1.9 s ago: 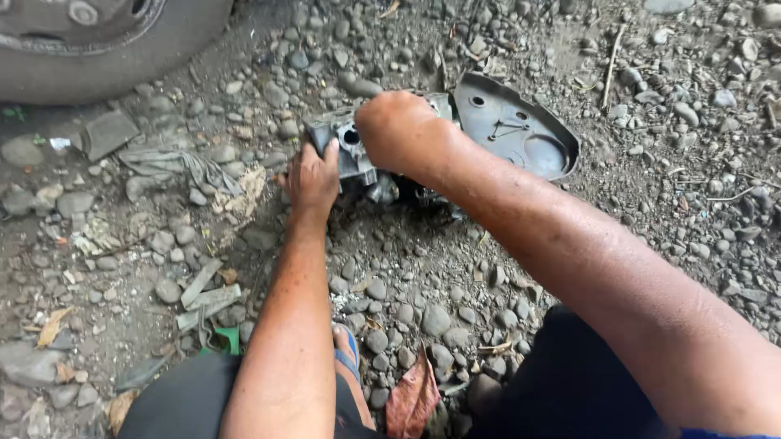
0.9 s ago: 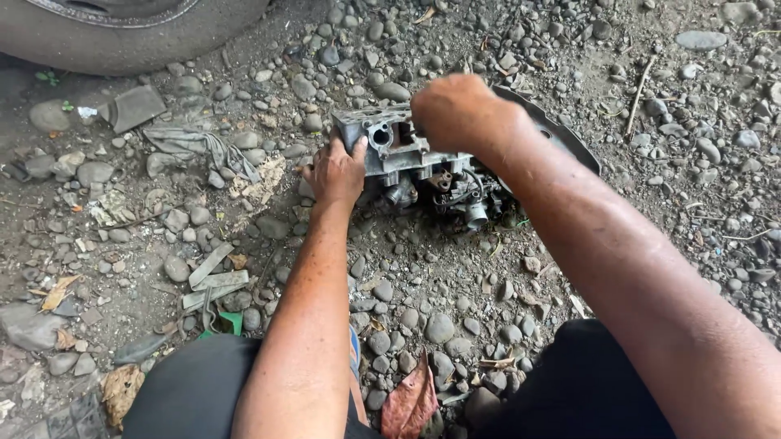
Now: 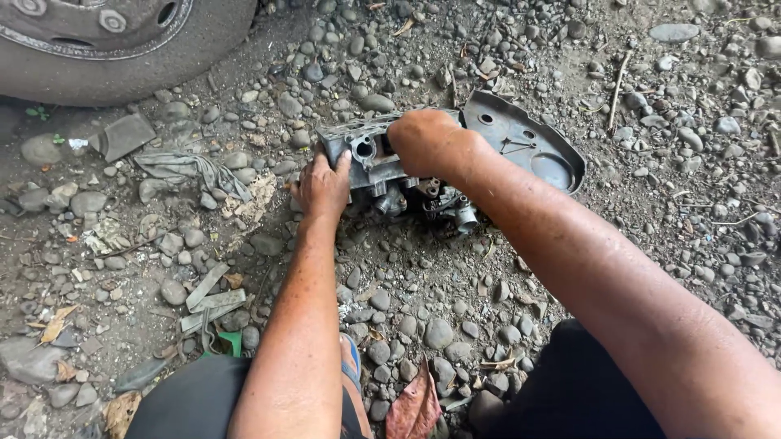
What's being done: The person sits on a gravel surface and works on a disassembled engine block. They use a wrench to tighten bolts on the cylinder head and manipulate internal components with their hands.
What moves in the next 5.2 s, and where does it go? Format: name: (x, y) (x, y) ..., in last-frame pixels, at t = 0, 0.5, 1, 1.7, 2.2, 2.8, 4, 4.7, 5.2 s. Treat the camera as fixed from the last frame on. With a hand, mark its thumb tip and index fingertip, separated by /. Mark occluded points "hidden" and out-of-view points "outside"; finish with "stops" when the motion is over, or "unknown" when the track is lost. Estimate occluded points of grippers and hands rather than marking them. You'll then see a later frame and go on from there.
left hand: (347, 152)/(319, 149) (347, 158)/(318, 153) (345, 156)/(319, 151) (344, 150)/(333, 163) (344, 152)/(328, 156) (345, 150)/(316, 153) (343, 154)/(323, 158) (344, 150)/(334, 168) (345, 156)/(323, 156)
right hand: (411, 156)/(408, 154) (421, 166)/(413, 165) (404, 162)/(402, 164) (450, 127)/(444, 142) (459, 113)/(443, 126) (470, 134)/(429, 114) (393, 149)/(394, 151) (457, 131)/(396, 79) (412, 156)/(408, 156)

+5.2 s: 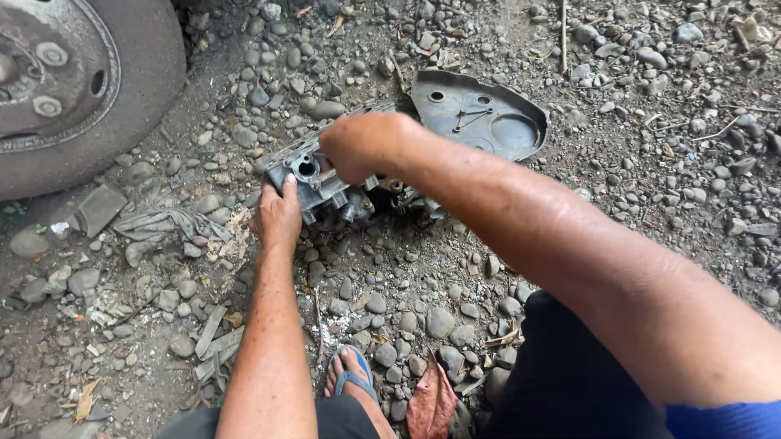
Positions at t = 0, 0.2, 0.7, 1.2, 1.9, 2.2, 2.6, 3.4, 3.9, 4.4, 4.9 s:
grey metal cylinder head: (342, 185) (348, 181) (340, 185) (338, 182) (348, 145) (355, 156) (352, 153) (339, 180) (344, 179) (345, 154) (355, 160)
left hand: (292, 180)/(275, 184) (292, 180)/(278, 189) (291, 178)/(275, 183) (294, 181)/(273, 183) (293, 178)/(273, 181) (292, 175)/(279, 181) (290, 176)/(281, 185) (283, 178)/(290, 191) (288, 179)/(267, 187) (294, 180)/(278, 186) (295, 172)/(290, 185)
right hand: (347, 167)/(346, 167) (357, 165)/(350, 166) (345, 162)/(349, 171) (347, 172)/(352, 171) (328, 191)/(324, 192) (318, 198)/(325, 202) (320, 200)/(329, 200) (373, 179)/(363, 171) (373, 165)/(349, 182) (360, 210)/(356, 196) (340, 219)/(342, 207)

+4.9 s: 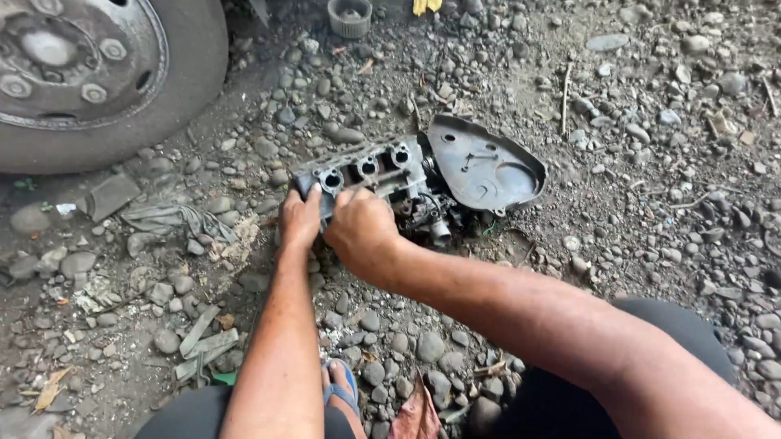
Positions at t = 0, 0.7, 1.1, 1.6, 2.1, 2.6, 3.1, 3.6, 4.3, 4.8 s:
grey metal cylinder head: (372, 183) (369, 190) (369, 191) (371, 198) (370, 195) (370, 195) (372, 194) (374, 198) (372, 200) (367, 194)
left hand: (318, 186)/(308, 197) (337, 190)/(311, 162) (339, 190)/(317, 168) (342, 193)/(315, 174) (344, 189)/(315, 170) (342, 191)/(315, 173) (342, 192)/(313, 173) (344, 190)/(317, 174) (340, 192)/(314, 176) (340, 186)/(312, 169)
right hand: (355, 231)/(359, 220) (429, 154)/(426, 169) (420, 140)/(434, 156) (404, 187)/(404, 191) (405, 168)/(408, 171) (401, 184)/(403, 185) (398, 180)/(400, 177) (401, 189)/(409, 185) (414, 176)/(417, 170) (395, 176)/(396, 181)

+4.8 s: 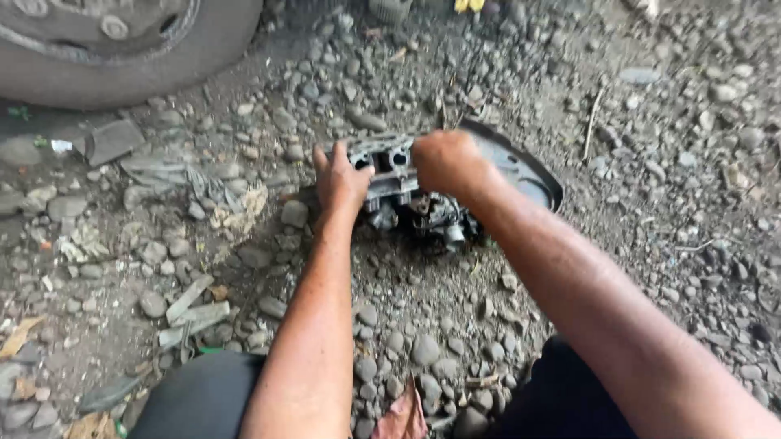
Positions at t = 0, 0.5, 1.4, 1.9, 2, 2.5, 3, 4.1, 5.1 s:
right hand: (431, 168)/(431, 172) (433, 178)/(434, 173) (438, 167)/(440, 166) (434, 176)/(432, 177) (436, 179)/(430, 178) (440, 172)/(438, 172) (425, 170)/(426, 175) (449, 154)/(444, 149) (454, 153)/(447, 156)

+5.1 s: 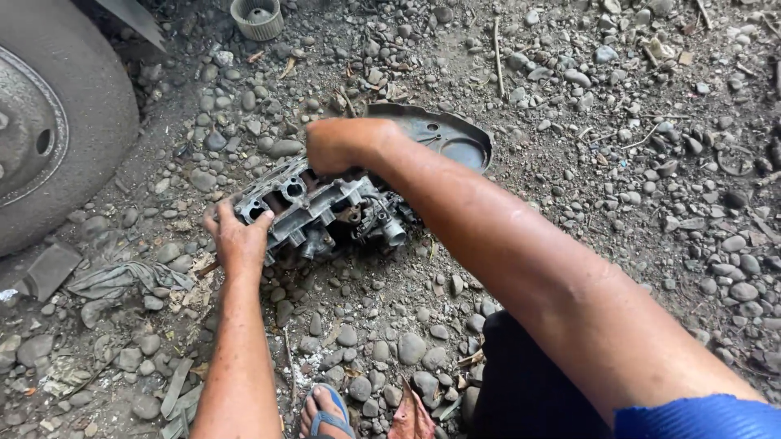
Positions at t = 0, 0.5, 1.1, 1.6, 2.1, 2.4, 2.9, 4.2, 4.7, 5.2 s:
grey metal cylinder head: (307, 207) (289, 202) (301, 207) (300, 211) (301, 205) (293, 213) (294, 211) (298, 218) stops
orange-handled screwdriver: hidden hidden hidden hidden (310, 224) (313, 251) (318, 225) (331, 251) (374, 193) (371, 192)
left hand: (276, 216)/(242, 202) (270, 214)/(236, 202) (272, 215)/(238, 204) (275, 215)/(242, 199) (274, 214)/(241, 205) (272, 226)/(234, 217) (266, 226)/(242, 225) (271, 237)/(237, 233) (271, 224)/(241, 222) (270, 225)/(240, 225)
right hand: (322, 168)/(324, 170) (311, 218)/(319, 212) (332, 206)/(332, 208) (310, 189)/(314, 192) (303, 240)/(315, 227) (295, 270)/(308, 268) (336, 248)/(344, 238) (329, 271)/(345, 256) (405, 219)/(409, 203) (399, 225)/(411, 209)

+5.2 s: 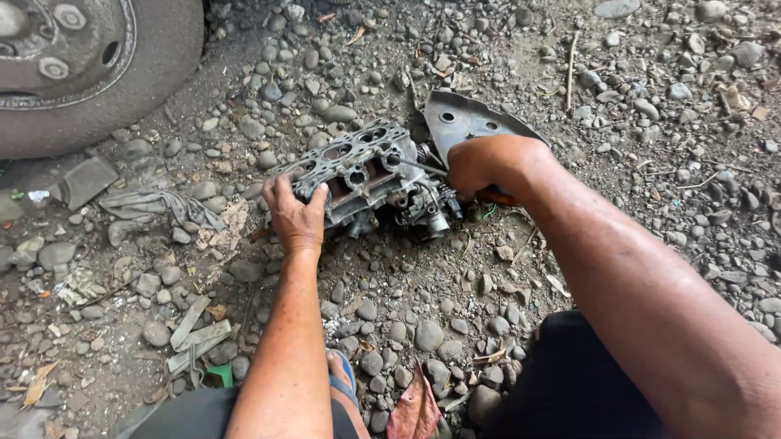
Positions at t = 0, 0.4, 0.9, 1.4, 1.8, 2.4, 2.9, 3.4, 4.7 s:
orange-handled screwdriver: (445, 174) (405, 174) (418, 181) (435, 204) (424, 202) (422, 212) (432, 201) (408, 198) (433, 174)
left hand: (326, 187)/(297, 180) (326, 185)/(299, 176) (323, 186)/(295, 177) (323, 194)/(293, 185) (322, 194)/(295, 185) (323, 194)/(295, 183) (324, 200)/(294, 188) (323, 195)/(294, 184) (325, 164)/(306, 157)
right hand: (468, 213)/(479, 201) (420, 198)/(426, 194) (435, 219)/(436, 222) (469, 240)/(466, 239) (447, 237)/(447, 237) (450, 255)/(444, 254) (456, 241)/(456, 240) (415, 224)/(417, 224) (446, 199)/(463, 197)

